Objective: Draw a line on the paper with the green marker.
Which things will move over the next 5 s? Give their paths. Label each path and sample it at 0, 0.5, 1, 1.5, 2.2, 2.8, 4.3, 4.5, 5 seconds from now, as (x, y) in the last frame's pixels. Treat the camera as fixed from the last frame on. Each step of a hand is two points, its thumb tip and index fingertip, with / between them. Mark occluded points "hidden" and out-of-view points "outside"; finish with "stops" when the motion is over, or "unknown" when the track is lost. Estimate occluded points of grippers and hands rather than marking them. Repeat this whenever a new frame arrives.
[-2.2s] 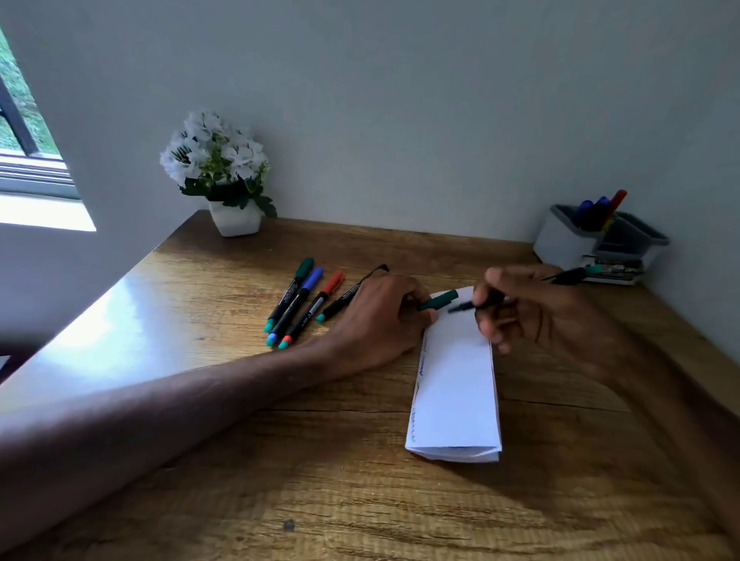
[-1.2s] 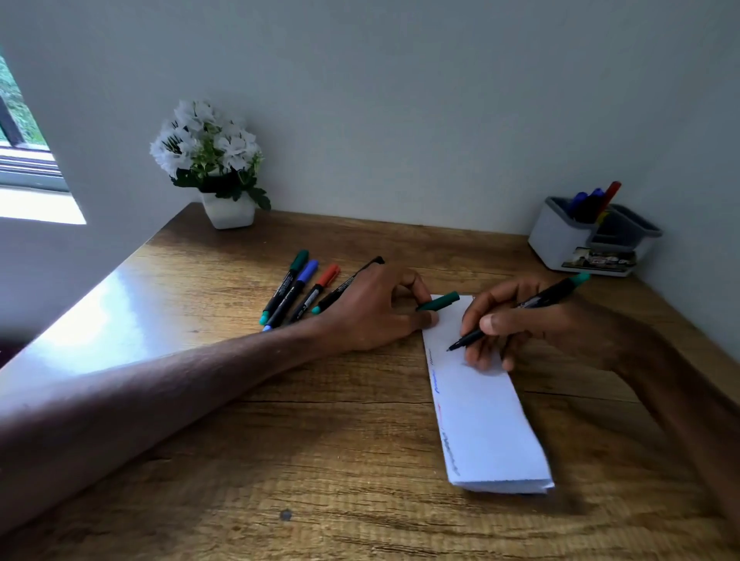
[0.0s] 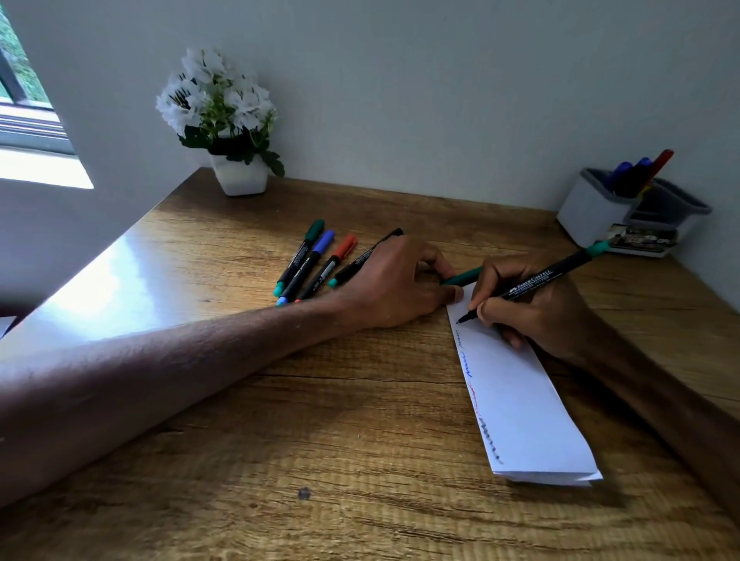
green marker: (534, 282) (533, 280) (531, 278) (529, 275) (577, 249) (591, 239) (587, 229) (597, 226) (547, 244)
green marker cap: (464, 278) (464, 275) (461, 270) (461, 269) (458, 259) (468, 250) (468, 246) (468, 247) (462, 253)
left hand: (459, 287)/(455, 279) (457, 285)/(457, 277) (453, 281)/(454, 273) (452, 280)/(453, 268) (453, 269)/(451, 261) (455, 258)/(460, 240) (463, 256)/(467, 233) (462, 256)/(467, 235) (470, 263)/(477, 255)
right hand: (472, 305)/(474, 309) (471, 300)/(475, 305) (470, 294)/(474, 301) (471, 290)/(473, 297) (503, 255)/(501, 255) (516, 248)/(515, 246) (528, 230)/(519, 235) (536, 226)/(525, 232) (493, 246)/(482, 245)

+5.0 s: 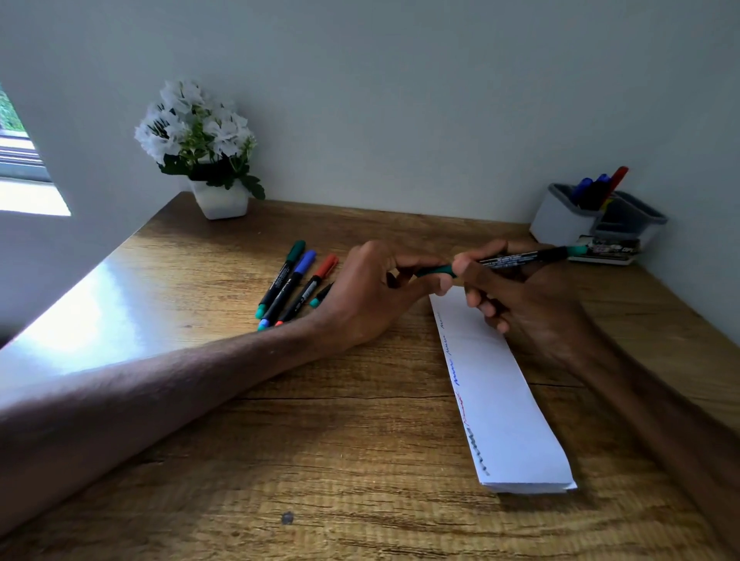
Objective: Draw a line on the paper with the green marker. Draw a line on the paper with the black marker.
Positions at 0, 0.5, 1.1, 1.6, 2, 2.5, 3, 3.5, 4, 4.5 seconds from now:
green marker: (511, 260) (497, 260) (506, 242) (627, 213) (700, 183) (662, 210) (666, 209) stops
green marker cap: (435, 271) (448, 270) (472, 241) (670, 177) outside (689, 195) stops
black marker: (321, 295) (321, 295) (321, 295) (321, 295) (321, 295) (321, 295) (321, 295) (354, 284) (389, 272) (479, 270)
black marker cap: (375, 254) (375, 254) (375, 254) (375, 254) (375, 254) (375, 254) (375, 254) (375, 254) (418, 232) (458, 265)
left hand: (445, 279)/(451, 271) (446, 278)/(451, 269) (478, 243)/(473, 232) (524, 253)/(509, 256) (499, 242)/(496, 260) (486, 241)/(493, 260) (486, 244)/(492, 261) (379, 269)/(368, 249) (425, 234)/(402, 252) (455, 266)/(460, 259)
right hand: (465, 262)/(455, 262) (497, 230)/(446, 250) (542, 211)/(571, 172) (647, 189)/(655, 168) outside (676, 203)/(679, 194) (662, 189)/(663, 172) (442, 305)/(428, 299) (468, 261)/(461, 266) (476, 276)/(467, 281)

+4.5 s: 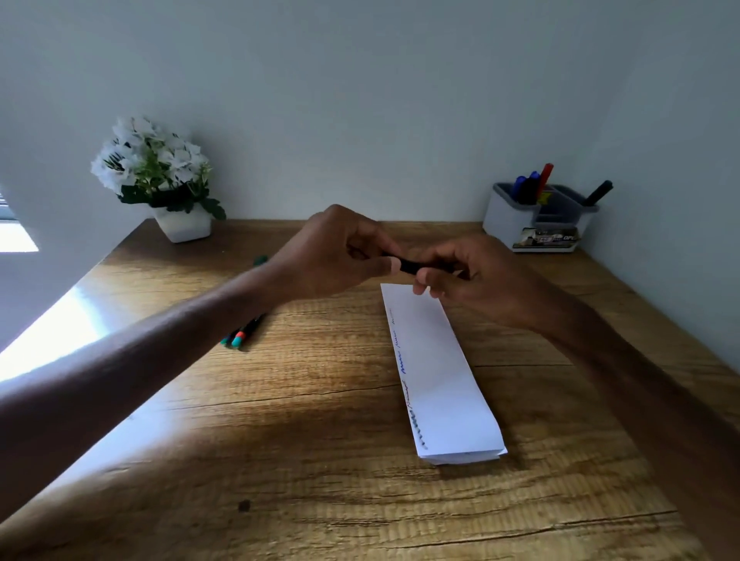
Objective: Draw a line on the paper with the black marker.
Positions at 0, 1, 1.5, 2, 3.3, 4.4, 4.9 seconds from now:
black marker: (430, 268) (491, 291) (478, 284) (473, 289) (487, 368) (480, 366) (477, 361)
black marker cap: (402, 265) (397, 263) (372, 298) (371, 310) (375, 320) stops
left hand: (397, 266)/(402, 259) (385, 272)/(390, 274) (413, 358)/(394, 297) (420, 404)/(390, 312) (404, 403)/(399, 328) stops
right hand: (419, 273)/(412, 278) (484, 269)/(459, 272) (437, 272)/(419, 278) (431, 286)/(415, 281) (425, 411)/(428, 413) (416, 405)/(420, 410) (415, 397)/(418, 402)

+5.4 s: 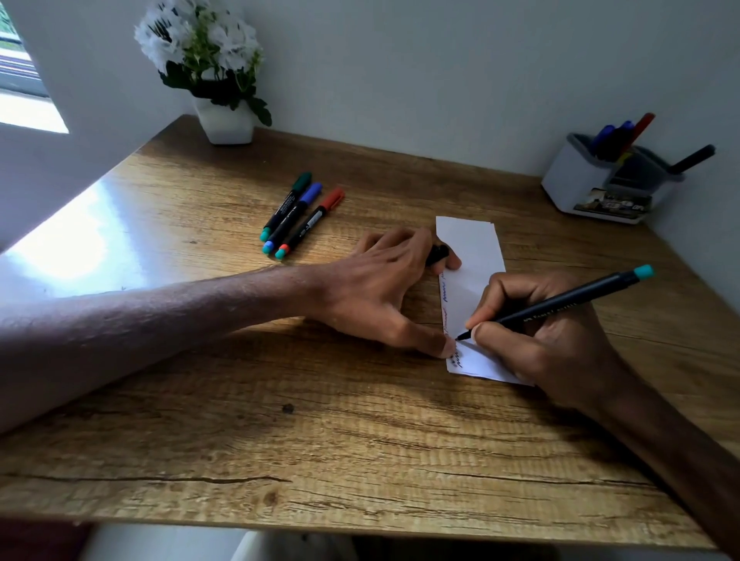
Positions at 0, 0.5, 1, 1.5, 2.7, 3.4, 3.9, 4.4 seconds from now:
black marker: (556, 302) (577, 278) (587, 263) (567, 258) (559, 230) outside (705, 140) (690, 148)
black marker cap: (437, 253) (427, 226) (450, 239) (453, 255) (555, 198) outside (732, 122) (730, 122)
left hand: (450, 340)/(456, 263) (441, 241)/(432, 243) (446, 242)/(456, 249) (453, 256)/(468, 247) (555, 217)/(540, 228) (501, 207)/(500, 213) (493, 219)/(503, 215) (493, 218)/(506, 214)
right hand: (468, 331)/(472, 337) (498, 289)/(492, 293) (534, 254)/(511, 244) (515, 258)/(503, 256) (538, 242)/(539, 215) outside (708, 134)/(718, 136) (714, 124)/(739, 105)

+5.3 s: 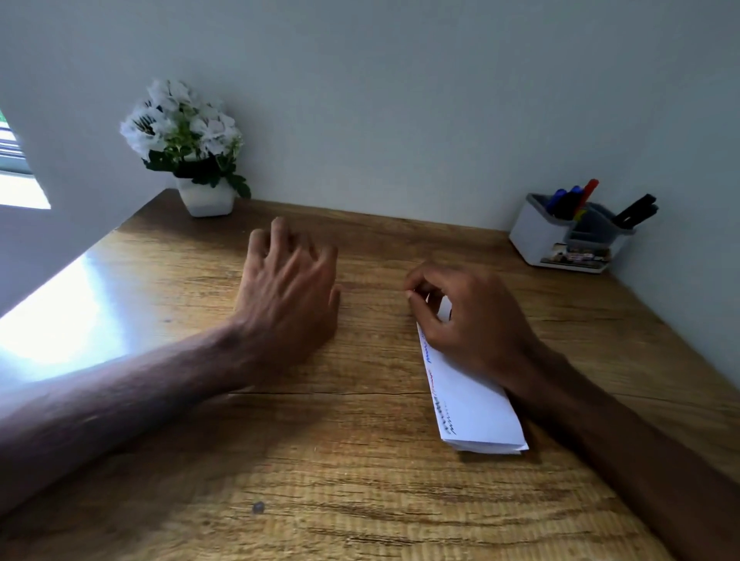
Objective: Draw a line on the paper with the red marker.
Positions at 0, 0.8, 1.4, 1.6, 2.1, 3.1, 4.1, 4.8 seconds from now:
red marker: hidden (346, 309) (433, 304) (453, 292) (463, 307) (528, 333) (512, 349) (544, 324)
red marker cap: hidden (369, 299) (384, 253) (405, 276) (420, 296) (400, 274) hidden hidden
left hand: (341, 288)/(321, 256) (371, 304)/(375, 261) (390, 273)/(394, 251) (394, 282)/(400, 256) (406, 300)/(415, 268) (391, 286)/(383, 275) (386, 270)/(386, 326) (446, 393)/(444, 347)
right hand: (408, 296)/(407, 293) (414, 292)/(411, 287) (403, 276)/(386, 292) (411, 293)/(402, 297) (402, 304)/(393, 289) (477, 307)/(456, 324) (460, 332)/(447, 323) (476, 322)/(464, 310)

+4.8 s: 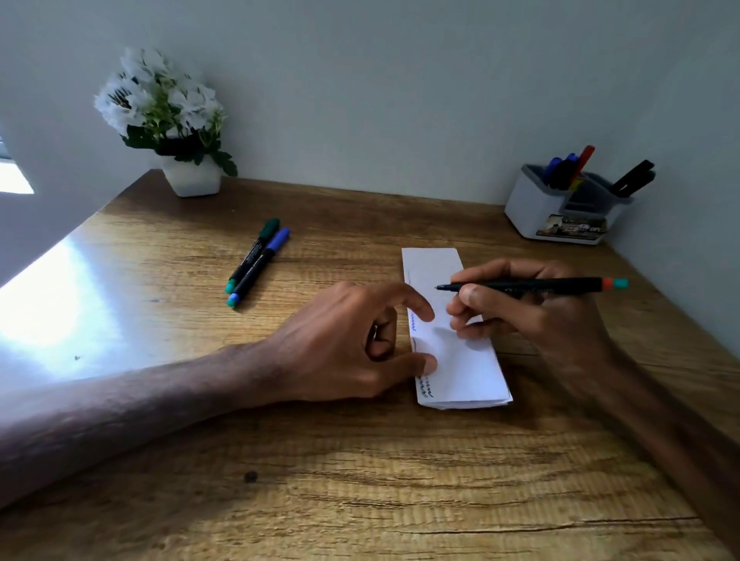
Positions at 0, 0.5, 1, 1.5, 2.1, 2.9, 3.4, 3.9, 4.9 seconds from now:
red marker: (533, 286) (514, 314) (504, 319) (503, 316) (503, 311) (546, 275) (469, 365) (527, 319) (554, 288)
red marker cap: hidden hidden hidden hidden hidden hidden (374, 353) (441, 278) (419, 274)
left hand: (438, 363)/(436, 318) (433, 390)/(436, 338) (435, 399)/(437, 336) (436, 398)/(436, 337) (437, 396)/(435, 326) (420, 280)/(416, 281) (372, 231)/(406, 284) (424, 259)/(441, 282) (411, 289)/(428, 272)
right hand: (468, 292)/(456, 280) (446, 347)/(443, 350) (436, 355)/(436, 358) (437, 349)/(435, 351) (431, 340)/(433, 344) (472, 279)/(456, 282) (383, 393)/(398, 327) (449, 290)/(463, 281) (482, 265)/(471, 272)

